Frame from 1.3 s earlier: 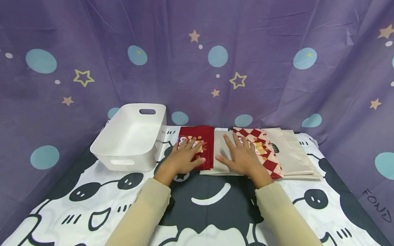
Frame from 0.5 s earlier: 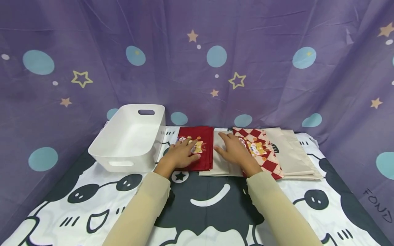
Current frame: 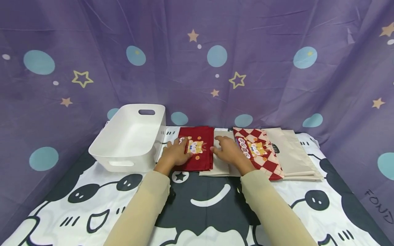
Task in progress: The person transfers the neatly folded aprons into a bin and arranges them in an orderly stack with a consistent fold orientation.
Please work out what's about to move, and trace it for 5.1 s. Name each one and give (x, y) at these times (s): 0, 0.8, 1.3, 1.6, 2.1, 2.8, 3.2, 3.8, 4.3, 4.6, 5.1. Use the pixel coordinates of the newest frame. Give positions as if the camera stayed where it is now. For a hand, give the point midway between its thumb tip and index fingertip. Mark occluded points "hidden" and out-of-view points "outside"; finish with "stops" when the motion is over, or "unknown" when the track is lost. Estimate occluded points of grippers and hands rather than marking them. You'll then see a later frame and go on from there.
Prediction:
folded red apron with cartoon print: (195, 147) (195, 147) (196, 147) (198, 147) (198, 145) (200, 137) (201, 132) (199, 127) (194, 125) (189, 125) (183, 123)
left hand: (185, 146) (177, 147) (175, 149) (178, 145) (179, 143) (181, 135) (181, 129) (178, 125) (172, 123) (168, 122) (161, 119)
right hand: (208, 142) (206, 143) (207, 144) (207, 145) (207, 143) (210, 135) (211, 130) (209, 124) (204, 122) (201, 122) (194, 119)

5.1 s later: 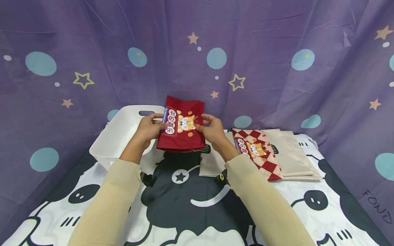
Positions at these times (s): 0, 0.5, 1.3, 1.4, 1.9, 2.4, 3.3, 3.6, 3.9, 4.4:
folded red apron with cartoon print: (183, 124) (173, 126) (162, 123) (160, 123) (153, 123) (147, 123) (135, 128) (132, 127) (131, 127) (140, 143)
left hand: (161, 121) (153, 120) (141, 118) (139, 118) (132, 118) (126, 119) (117, 122) stops
right hand: (194, 121) (186, 120) (176, 119) (175, 119) (167, 121) (162, 122) (151, 126) (148, 125) (149, 125) (155, 124)

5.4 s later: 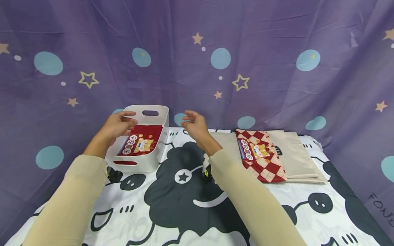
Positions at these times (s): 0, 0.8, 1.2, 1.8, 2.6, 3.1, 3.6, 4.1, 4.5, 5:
left hand: (132, 118) (159, 113) (168, 115) (179, 119) (193, 127) (198, 133) (210, 139) (220, 144) (227, 146) (235, 149)
right hand: (178, 117) (203, 117) (214, 117) (229, 123) (249, 129) (260, 134) (266, 140) (272, 145) (270, 151) (270, 152)

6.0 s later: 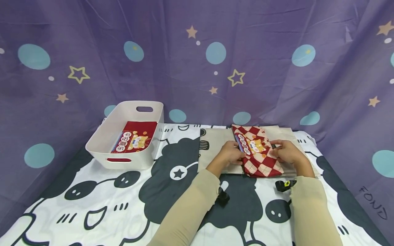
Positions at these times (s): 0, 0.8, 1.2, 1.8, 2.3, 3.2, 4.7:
folded red and cream checkered apron: (257, 149) (256, 149) (256, 146) (256, 143) (254, 140) (246, 135) (220, 133)
left hand: (238, 150) (239, 151) (237, 148) (237, 145) (235, 143) (226, 137) (200, 136)
right hand: (266, 148) (265, 146) (265, 143) (265, 139) (263, 137) (255, 132) (230, 130)

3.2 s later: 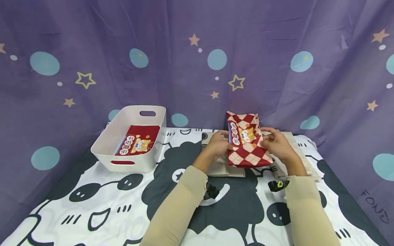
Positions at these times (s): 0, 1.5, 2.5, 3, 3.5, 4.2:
folded red and cream checkered apron: (247, 138) (221, 136) (207, 129) (199, 125) (187, 123) (171, 122)
left hand: (227, 140) (202, 139) (187, 133) (179, 128) (166, 126) (150, 123)
right hand: (256, 135) (230, 133) (217, 126) (209, 121) (198, 121) (183, 119)

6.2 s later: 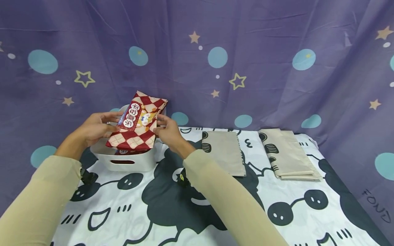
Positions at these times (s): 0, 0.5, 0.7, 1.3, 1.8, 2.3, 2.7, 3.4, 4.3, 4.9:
folded red and cream checkered apron: (139, 122) (137, 121) (135, 122) (138, 133) stops
left hand: (119, 120) (115, 122) (114, 123) (114, 126) (119, 125) (131, 122) (143, 121) (161, 121) (175, 125) (185, 132)
right hand: (151, 122) (147, 124) (147, 123) (149, 122) (154, 122) (167, 119) (182, 119) (207, 122) (235, 131) (237, 139)

